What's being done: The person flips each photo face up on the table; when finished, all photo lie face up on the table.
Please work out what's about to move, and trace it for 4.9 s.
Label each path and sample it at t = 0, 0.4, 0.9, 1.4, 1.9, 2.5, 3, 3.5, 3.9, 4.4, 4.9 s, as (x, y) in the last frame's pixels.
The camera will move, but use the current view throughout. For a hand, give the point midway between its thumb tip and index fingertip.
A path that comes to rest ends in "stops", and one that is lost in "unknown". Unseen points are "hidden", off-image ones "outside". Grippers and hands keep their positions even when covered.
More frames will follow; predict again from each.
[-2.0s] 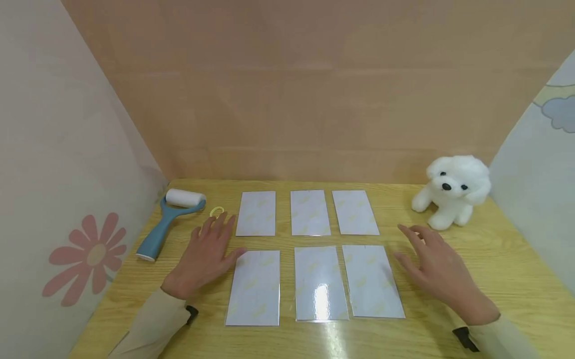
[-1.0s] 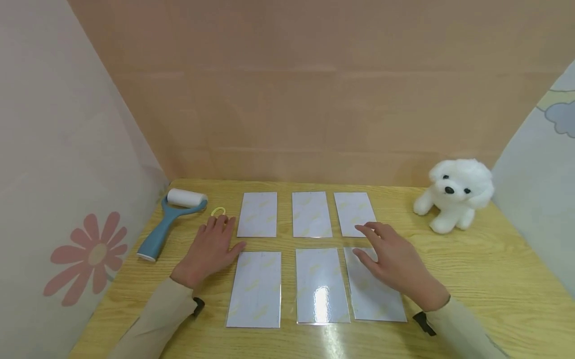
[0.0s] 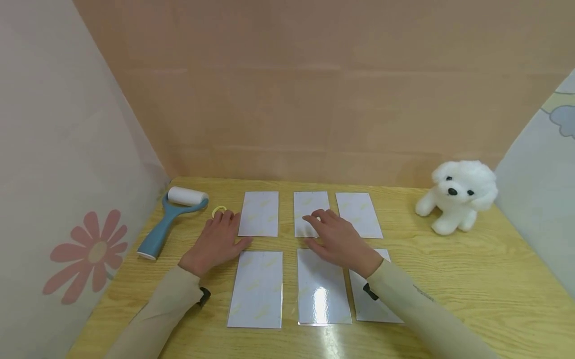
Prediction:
bonsai tree photo: (260, 213) (260, 213) (260, 213) (260, 213) (259, 213) (261, 211) (268, 204) (272, 202) (277, 200) stops
left hand: (246, 231) (246, 232) (245, 236) (245, 235) (248, 232) (248, 230) (261, 204) (274, 203) (277, 205) (279, 212) (273, 207)
right hand: (309, 232) (295, 229) (286, 227) (283, 227) (282, 229) (282, 228) (277, 218) (282, 203) (284, 203) (293, 197) (298, 195)

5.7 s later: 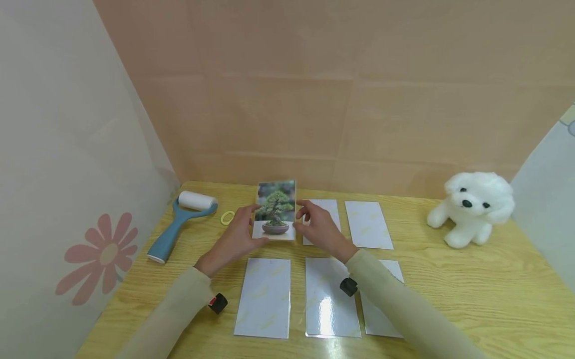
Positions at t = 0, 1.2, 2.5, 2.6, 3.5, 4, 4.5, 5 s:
bonsai tree photo: (275, 210) (273, 219) stops
left hand: (267, 224) (261, 229) (262, 230) (262, 231) (261, 229) (273, 224) (285, 229) (297, 229)
right hand: (298, 215) (295, 226) (296, 238) (296, 238) (301, 222) (317, 220) (332, 225) (346, 227)

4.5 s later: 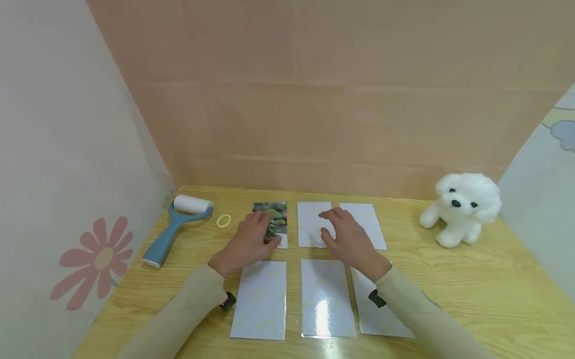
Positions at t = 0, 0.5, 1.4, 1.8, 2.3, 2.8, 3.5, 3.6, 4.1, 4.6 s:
food bowl photo: (314, 223) (314, 223) (314, 223) (314, 223) (314, 223) (317, 222) (317, 220) (317, 219) (324, 213) (326, 208)
left hand: (280, 231) (291, 231) (303, 234) (304, 235) (306, 237) (306, 244) (308, 224) (309, 221) (321, 212) (328, 216)
right hand: (326, 226) (340, 228) (347, 231) (344, 232) (342, 234) (341, 235) (337, 235) (335, 235) (331, 225) (332, 220)

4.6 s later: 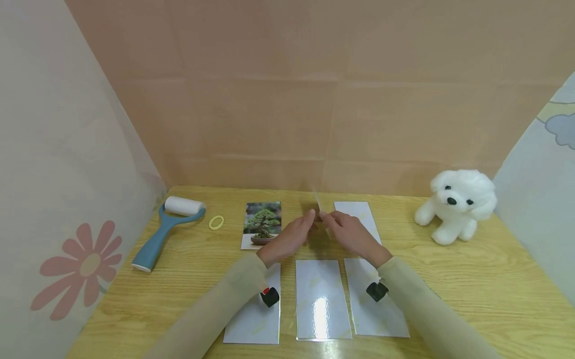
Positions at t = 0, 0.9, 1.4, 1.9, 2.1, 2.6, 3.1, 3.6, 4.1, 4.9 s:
food bowl photo: (319, 209) (321, 209) (317, 207) (314, 208) (313, 210) (312, 218) (312, 222) stops
left hand: (322, 216) (324, 222) (305, 215) (298, 213) (297, 212) (298, 226) (292, 231) (295, 232) (297, 232) (300, 226)
right hand: (327, 220) (339, 207) (340, 205) (339, 211) (340, 215) (339, 224) (337, 228) (335, 230) (334, 232) (337, 225)

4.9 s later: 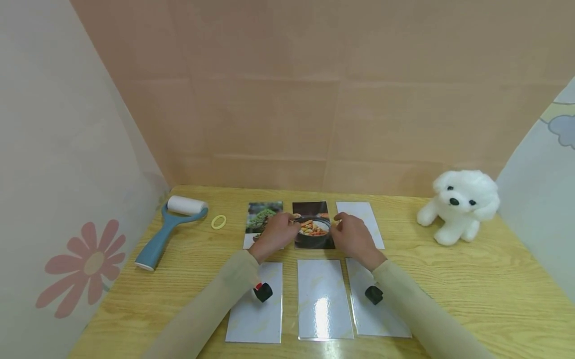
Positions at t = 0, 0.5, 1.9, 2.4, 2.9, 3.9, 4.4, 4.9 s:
left hand: (302, 225) (310, 230) (348, 250) (350, 250) (351, 251) (356, 250) (361, 236) (374, 225)
right hand: (339, 225) (355, 223) (389, 237) (387, 238) (388, 237) (387, 237) (380, 234) (380, 224)

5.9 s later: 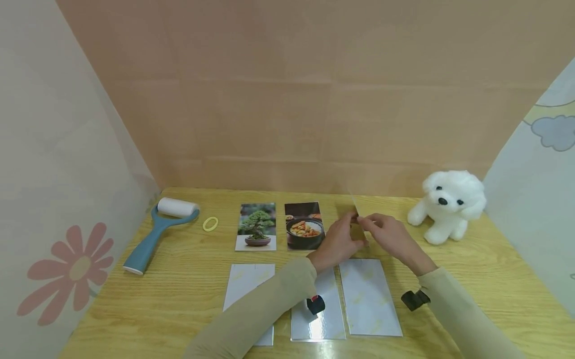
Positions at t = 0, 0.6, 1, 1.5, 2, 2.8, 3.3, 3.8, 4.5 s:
pink flower photo: (358, 212) (359, 212) (357, 209) (356, 208) (353, 213) (353, 223) stops
left hand: (371, 230) (371, 231) (361, 232) (352, 225) (349, 230) (345, 239) (343, 240) (342, 241) (341, 236)
right hand: (366, 221) (374, 215) (382, 214) (385, 212) (383, 220) (380, 232) (378, 236) stops

